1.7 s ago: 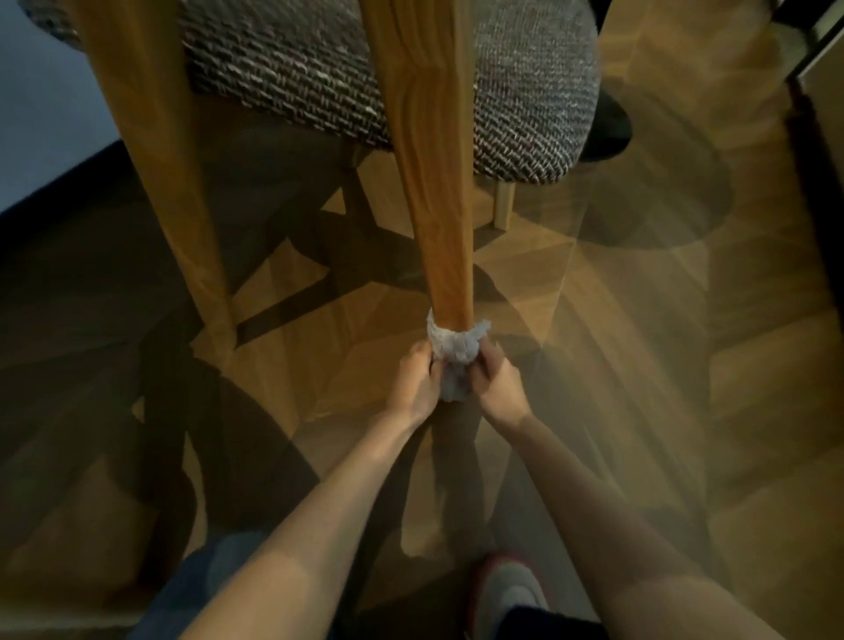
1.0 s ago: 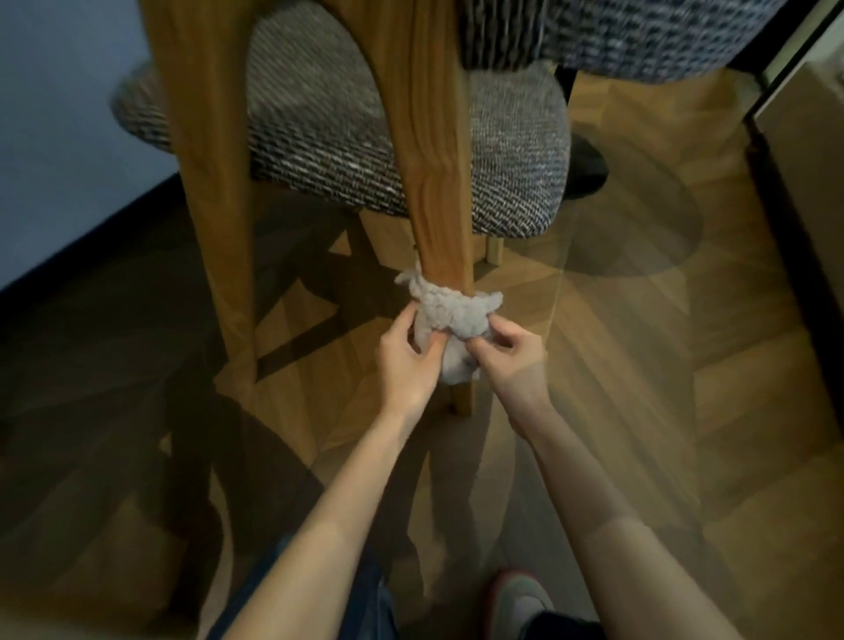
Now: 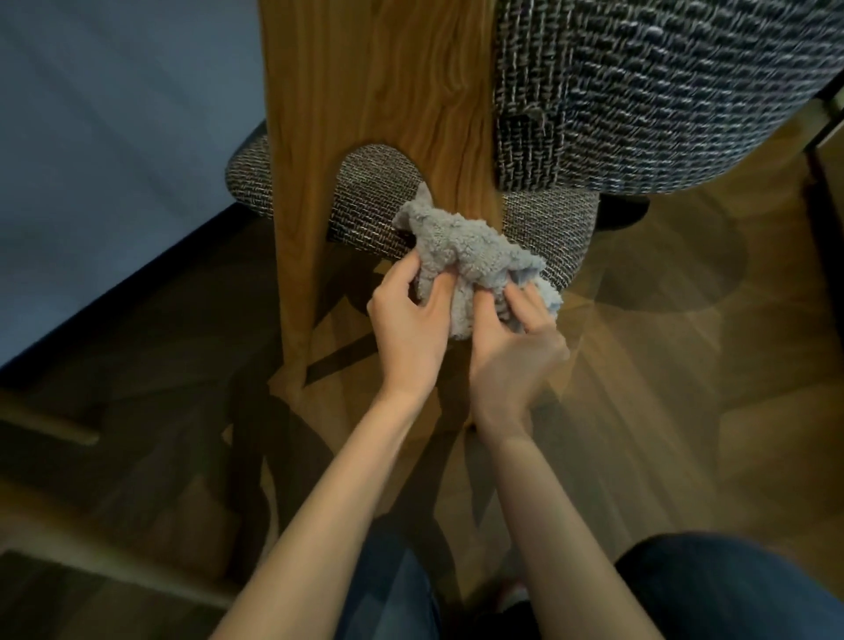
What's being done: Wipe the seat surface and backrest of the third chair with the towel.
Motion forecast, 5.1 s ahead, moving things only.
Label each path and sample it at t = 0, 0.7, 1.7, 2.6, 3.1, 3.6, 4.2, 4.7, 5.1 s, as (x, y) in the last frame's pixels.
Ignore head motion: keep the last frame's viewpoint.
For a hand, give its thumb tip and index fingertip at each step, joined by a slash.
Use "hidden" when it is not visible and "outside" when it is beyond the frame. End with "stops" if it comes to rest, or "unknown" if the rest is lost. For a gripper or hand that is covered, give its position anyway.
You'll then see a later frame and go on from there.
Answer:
gray towel: (472, 261) outside outside outside outside outside outside outside hidden
left hand: (447, 270)/(442, 247) outside outside outside outside outside outside outside unknown
right hand: (483, 289)/(498, 276) outside outside outside outside outside outside outside unknown

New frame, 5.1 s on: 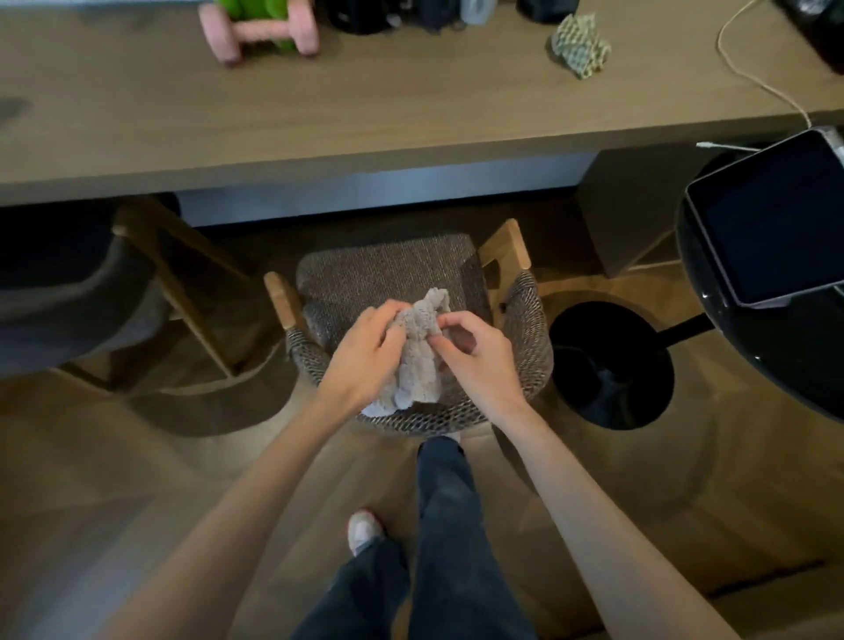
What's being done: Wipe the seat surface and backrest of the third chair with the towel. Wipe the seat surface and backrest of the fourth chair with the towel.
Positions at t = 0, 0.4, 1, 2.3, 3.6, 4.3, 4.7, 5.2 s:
gray towel: (417, 354) (297, 511) (368, 469) (403, 281) outside outside outside outside
woven gray chair with wooden frame: (402, 317) (402, 317) (409, 320) (457, 233) (427, 231) stops
woven gray chair with wooden frame: (86, 284) (86, 284) (86, 284) (86, 284) (86, 284) (64, 290) (76, 298) (58, 306)
left hand: (401, 318)/(418, 314) (325, 452)/(307, 429) (379, 409)/(331, 385) (408, 229)/(384, 226) outside outside outside outside
right hand: (430, 335)/(429, 324) (394, 434)/(389, 404) (399, 425)/(402, 401) (434, 229)/(436, 221) outside outside outside outside

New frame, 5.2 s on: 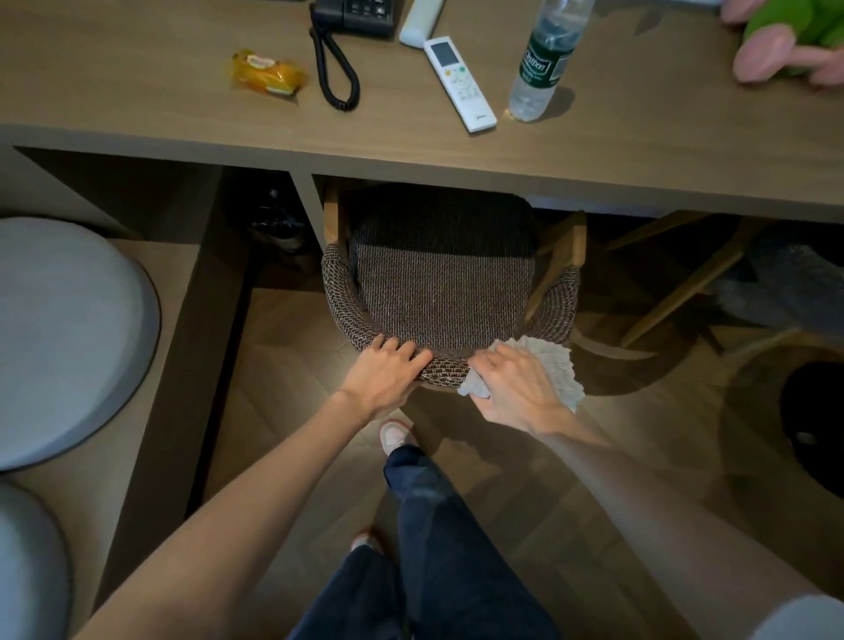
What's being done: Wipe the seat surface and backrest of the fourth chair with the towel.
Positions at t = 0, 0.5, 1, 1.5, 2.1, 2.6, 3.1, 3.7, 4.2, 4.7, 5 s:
gray towel: (530, 372) (506, 551) outside outside (819, 540) (694, 332) (507, 323) (544, 396) (544, 430) (531, 450) (538, 445)
woven gray chair with wooden frame: (446, 277) (434, 364) (410, 433) stops
left hand: (409, 391)/(412, 363) (370, 563)/(375, 523) outside/(338, 621) outside/(579, 592) (772, 515)/(781, 510) (655, 322)/(630, 292) (519, 356)/(501, 351) (573, 412)/(567, 416) (578, 468)/(561, 481) (571, 507)/(543, 500) (506, 450)/(499, 457)
right hand: (482, 408)/(483, 377) (445, 577)/(452, 550) outside (639, 611)/(633, 623) (815, 507)/(811, 496) (687, 303)/(704, 289) (517, 299)/(521, 286) (521, 380)/(519, 385) (511, 416)/(514, 430) (478, 409)/(477, 438) (493, 402)/(467, 453)

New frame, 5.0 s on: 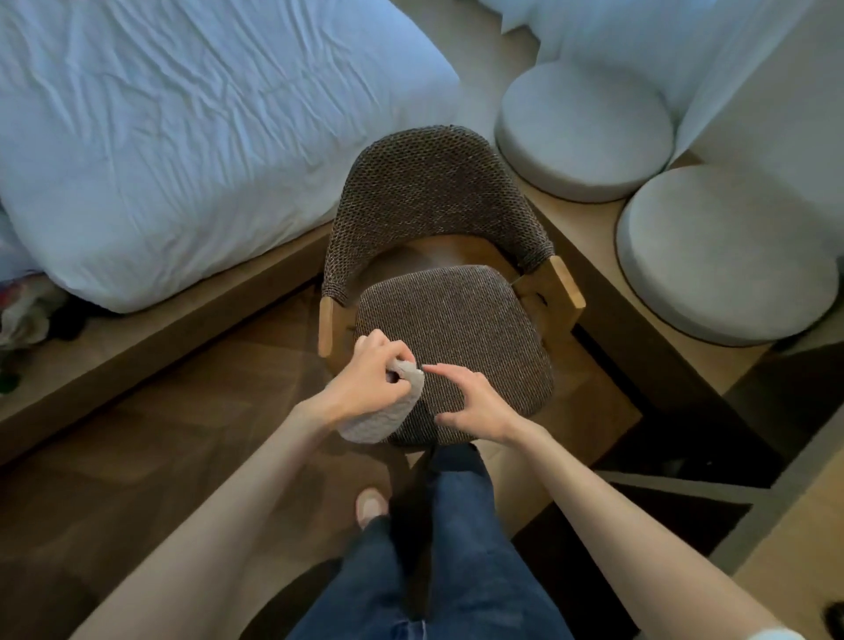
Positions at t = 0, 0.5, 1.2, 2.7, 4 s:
gray towel: (386, 402) (464, 325) (450, 293) (442, 334) (409, 338)
left hand: (407, 381)/(410, 370) (421, 318)/(433, 312) (393, 283)/(399, 280) (392, 338)/(377, 338) (384, 322)/(388, 327)
right hand: (433, 419)/(424, 369) (494, 341)/(497, 327) (491, 281)/(489, 275) (482, 327)/(500, 323) (397, 347)/(401, 324)

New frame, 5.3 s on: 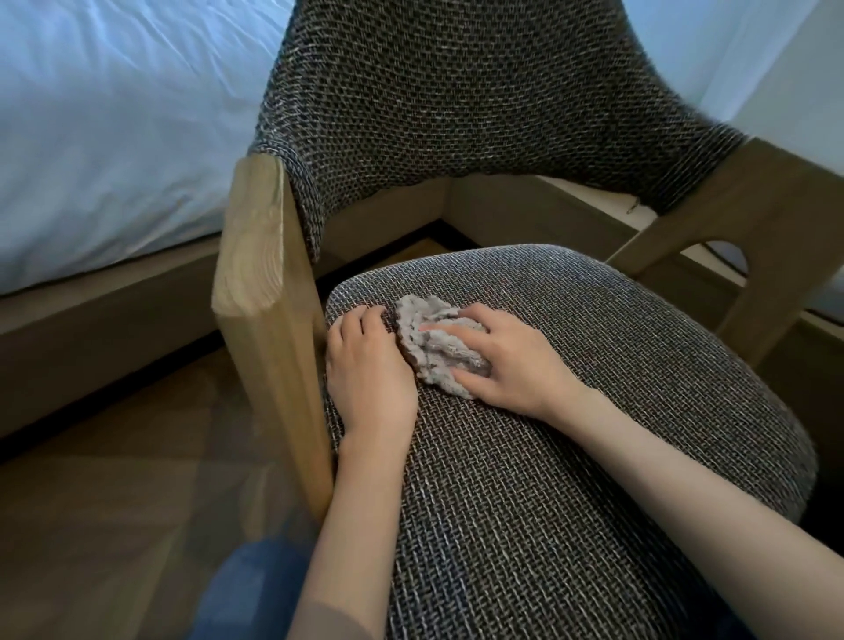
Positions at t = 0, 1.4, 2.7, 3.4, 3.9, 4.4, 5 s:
gray towel: (438, 343) (518, 255) (432, 269) (490, 312) (559, 364) (691, 356) (734, 373)
left hand: (383, 331)/(373, 301) (402, 330)/(395, 299) (409, 328)/(401, 296) (477, 355)/(466, 318) (493, 368)/(487, 327) (495, 373)/(490, 335) (504, 380)/(499, 343)
right hand: (444, 366)/(429, 327) (484, 278)/(504, 250) (432, 290)/(432, 271) (486, 336)/(488, 310) (552, 392)/(557, 366) (682, 381)/(694, 363) (729, 393)/(741, 379)

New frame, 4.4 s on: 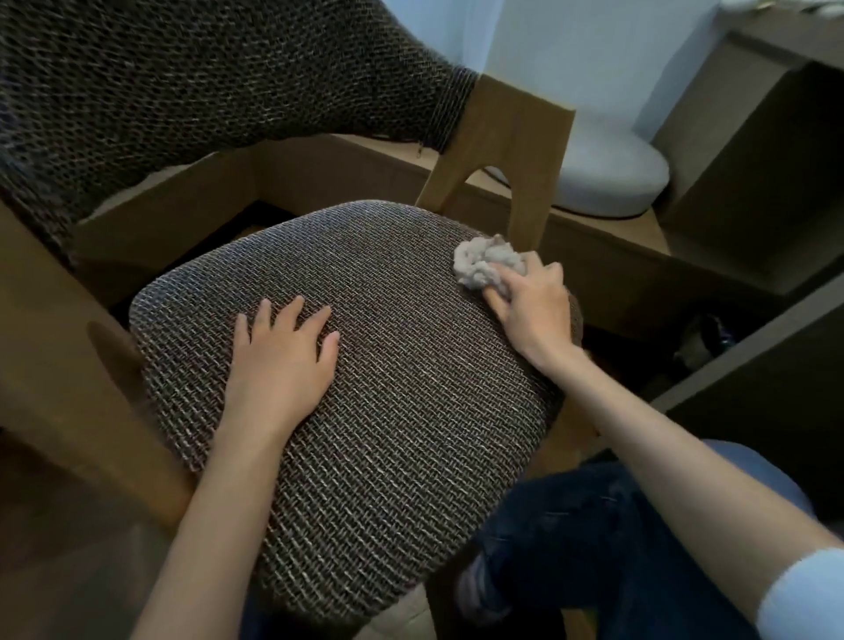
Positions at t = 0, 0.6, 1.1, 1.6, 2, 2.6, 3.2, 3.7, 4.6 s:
gray towel: (488, 264) (518, 267) (540, 321) (510, 288) (393, 207) (450, 221) (369, 324) (308, 206) (272, 280)
left hand: (335, 327)/(324, 296) (346, 330)/(334, 300) (348, 332)/(338, 300) (349, 329)/(341, 298) (347, 324)/(342, 291) (346, 321)/(343, 291) (305, 334)/(290, 305) (282, 342)/(276, 321) (270, 339)/(259, 318)
right hand: (486, 285)/(492, 269) (518, 283)/(524, 271) (532, 332)/(532, 324) (507, 305)/(504, 301) (389, 220)/(384, 198) (448, 237)/(452, 215) (372, 356)/(367, 314) (305, 222)/(310, 206) (287, 307)/(282, 292)

